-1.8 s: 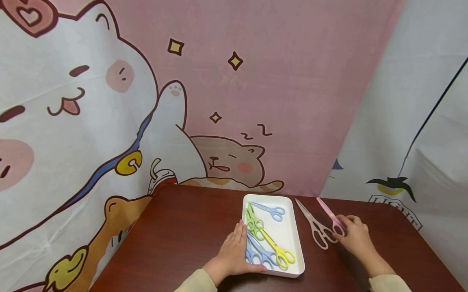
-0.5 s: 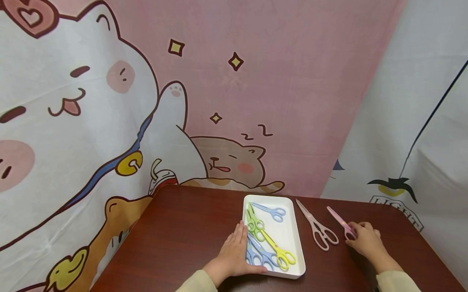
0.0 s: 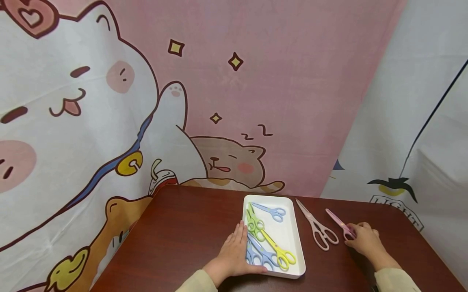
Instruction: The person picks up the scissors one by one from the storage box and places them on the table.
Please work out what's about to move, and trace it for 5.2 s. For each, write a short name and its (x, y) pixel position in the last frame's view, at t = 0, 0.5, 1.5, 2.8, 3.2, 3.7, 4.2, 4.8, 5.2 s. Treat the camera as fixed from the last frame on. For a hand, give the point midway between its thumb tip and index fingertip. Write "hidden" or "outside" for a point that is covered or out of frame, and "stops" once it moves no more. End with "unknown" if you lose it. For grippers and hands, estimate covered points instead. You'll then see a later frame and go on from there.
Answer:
right hand: (353, 234) (349, 235) (348, 236) (348, 235) (346, 226) (333, 222) (317, 223) (299, 232) (287, 238)

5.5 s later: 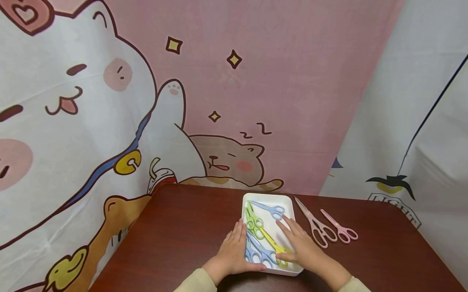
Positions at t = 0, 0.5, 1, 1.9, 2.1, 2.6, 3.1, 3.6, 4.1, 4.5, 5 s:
yellow scissors: (273, 244) (273, 244) (273, 244) (273, 242) (273, 241) (275, 234) (273, 230) (275, 227) (280, 224) (285, 222) (294, 223)
right hand: (282, 239) (277, 247) (281, 258) (283, 256) (284, 255) (282, 248) (280, 242) (283, 236) (289, 234) (294, 234) (302, 235)

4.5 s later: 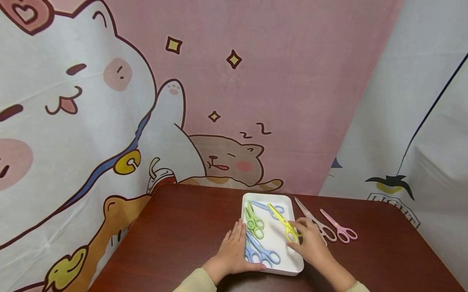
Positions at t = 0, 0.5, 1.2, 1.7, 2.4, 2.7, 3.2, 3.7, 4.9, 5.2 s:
yellow scissors: (284, 222) (294, 223) (307, 222) (318, 221) (332, 220) (338, 221) (348, 223) (356, 223) (360, 225) (360, 227)
right hand: (294, 234) (302, 234) (313, 232) (325, 232) (340, 231) (347, 232) (357, 232) (366, 233) (371, 235) (371, 238)

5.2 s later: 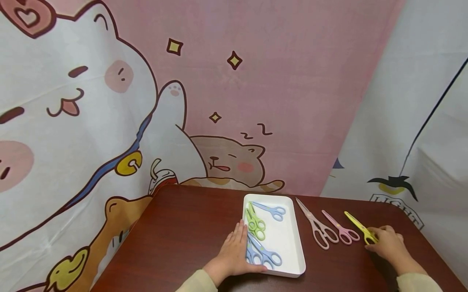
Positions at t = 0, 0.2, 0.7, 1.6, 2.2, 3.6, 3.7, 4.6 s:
right hand: (374, 239) (373, 240) (372, 240) (371, 241) (371, 235) (311, 215) (306, 213) (280, 209)

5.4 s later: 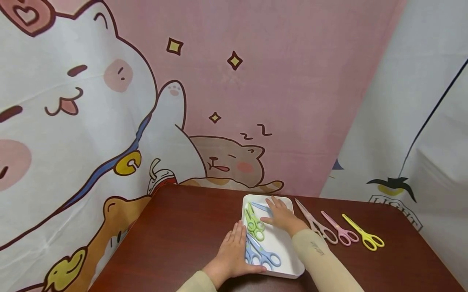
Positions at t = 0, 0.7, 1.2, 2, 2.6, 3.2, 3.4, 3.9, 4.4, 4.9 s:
small light blue scissors: (265, 208) (266, 209) (267, 212) (269, 210) (273, 204) (279, 202) (281, 202) (288, 203) (299, 204) (307, 204)
right hand: (270, 210) (274, 215) (276, 218) (278, 216) (281, 210) (288, 209) (290, 208) (296, 210) (307, 211) (315, 211)

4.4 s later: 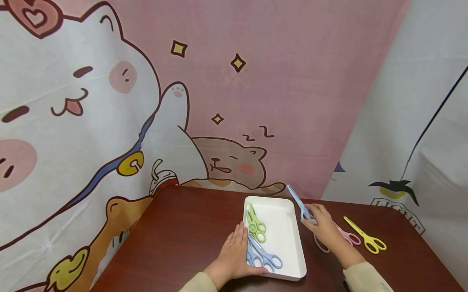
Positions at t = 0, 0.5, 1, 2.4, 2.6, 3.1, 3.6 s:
small light blue scissors: (301, 205) (309, 205) (323, 210) (349, 220) (352, 222) (366, 225) (378, 229)
right hand: (309, 213) (316, 213) (331, 220) (358, 229) (362, 230) (376, 234) (389, 239)

